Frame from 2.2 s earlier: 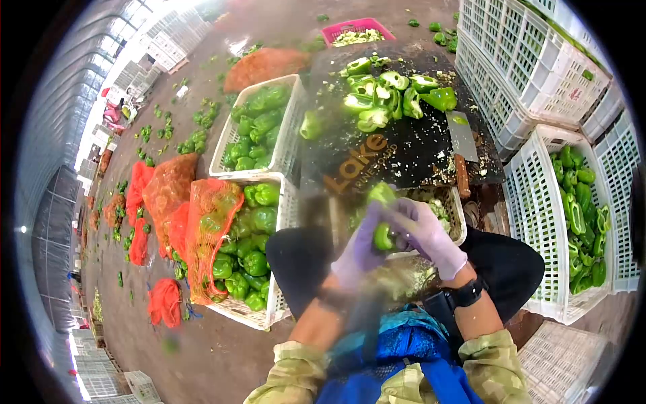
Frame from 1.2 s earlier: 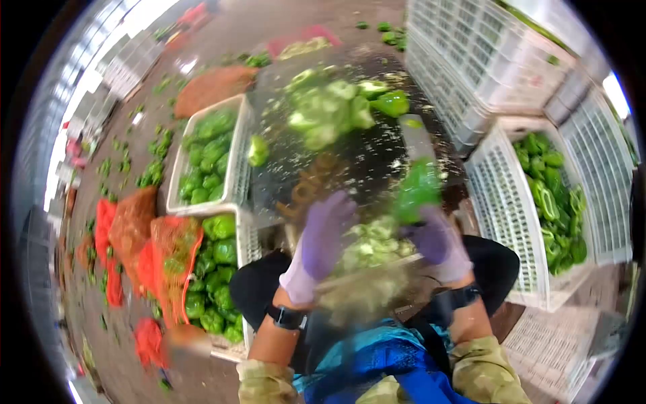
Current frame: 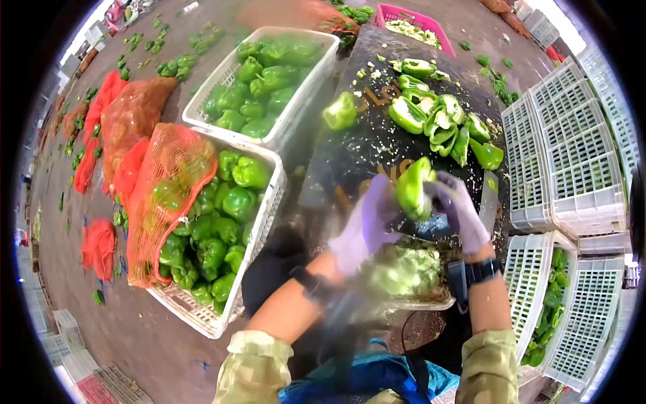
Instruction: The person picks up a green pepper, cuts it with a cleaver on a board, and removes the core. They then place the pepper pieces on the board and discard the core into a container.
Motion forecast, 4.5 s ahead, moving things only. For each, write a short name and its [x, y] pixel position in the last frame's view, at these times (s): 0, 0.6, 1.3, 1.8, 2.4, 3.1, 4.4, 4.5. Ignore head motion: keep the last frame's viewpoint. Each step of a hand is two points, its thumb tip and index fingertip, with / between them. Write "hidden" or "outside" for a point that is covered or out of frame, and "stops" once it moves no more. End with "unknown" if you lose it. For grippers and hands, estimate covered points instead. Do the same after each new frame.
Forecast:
green pepper half: [415, 189] [415, 221] [408, 253] [415, 227] [408, 232] [479, 263] hidden hidden
long green pepper half: [460, 146] [460, 146] [460, 146] [460, 146] [460, 146] [460, 146] [457, 182] [435, 211]
left hand: [390, 188]/[398, 179] [399, 210]/[417, 195] [415, 234]/[436, 226] [407, 209]/[413, 197] [424, 260]/[432, 208] [385, 188]/[395, 181] [394, 190]/[402, 186] [408, 200]/[409, 191]
right hand: [426, 179]/[423, 177] [421, 259]/[426, 223] [401, 281]/[398, 264] [410, 252]/[421, 233] [427, 239]/[434, 217] [507, 296]/[479, 228] [454, 184]/[458, 168] [433, 223]/[436, 195]

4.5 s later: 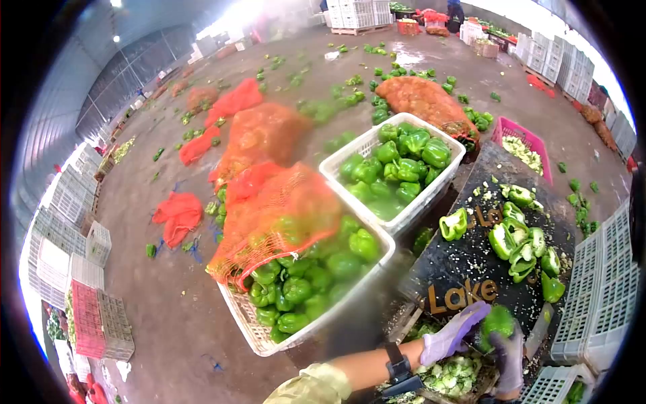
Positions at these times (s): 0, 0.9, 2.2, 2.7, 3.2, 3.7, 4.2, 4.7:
long green pepper half: [496, 326] [475, 333] [467, 324] [467, 320] [470, 330] [502, 342] [490, 336] hidden
left hand: [482, 313]/[484, 306] [477, 332]/[486, 297] [466, 301]/[468, 294] [463, 294]/[463, 288] [480, 308]/[482, 294] [480, 292]/[489, 288] [485, 312]/[494, 316] [482, 315]/[489, 315]
right hand: [490, 336]/[500, 315] [453, 355]/[476, 331] [456, 352]/[475, 329] [458, 349]/[477, 338] [482, 338]/[485, 324] [521, 333]/[511, 314] [486, 352]/[486, 335] unknown

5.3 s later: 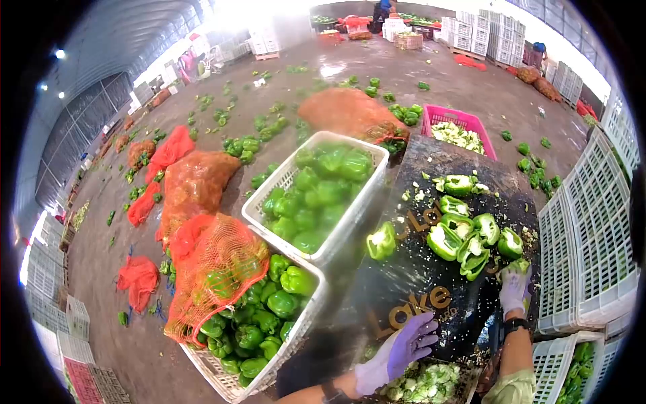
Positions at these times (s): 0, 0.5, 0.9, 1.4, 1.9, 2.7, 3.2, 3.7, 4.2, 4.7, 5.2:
wide green pepper half: [517, 270] [419, 357] [400, 363] [401, 352] [418, 356] [425, 339] [435, 363] [465, 358] [462, 354] hidden hidden
left hand: [419, 319]/[431, 317] [407, 323]/[441, 327] [383, 321]/[421, 318] [401, 341]/[405, 316] [397, 325]/[430, 323] [423, 351]/[414, 313] [417, 372]/[444, 343] [434, 373]/[434, 319] [419, 332]/[430, 318] [398, 321]/[414, 315] [386, 307]/[399, 301]
right hand: [507, 280]/[505, 272] [436, 383]/[424, 379] [410, 378]/[416, 354] [389, 392]/[388, 382] [433, 361]/[460, 328] [435, 359]/[470, 325] [420, 386]/[459, 328] [473, 364]/[489, 340] [460, 359]/[491, 333] [551, 354]/[563, 334] [441, 260]/[449, 225]

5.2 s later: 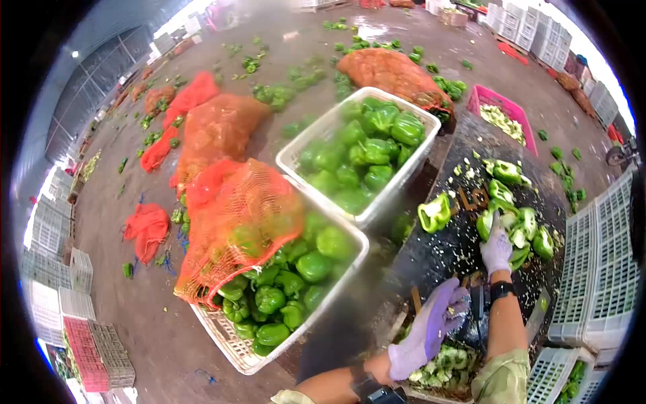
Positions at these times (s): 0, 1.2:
green pepper half with white core: [488, 223] [459, 356]
left hand: [447, 289]/[455, 283] [465, 347]/[482, 328]
right hand: [485, 245]/[499, 211] [443, 376]/[456, 356]

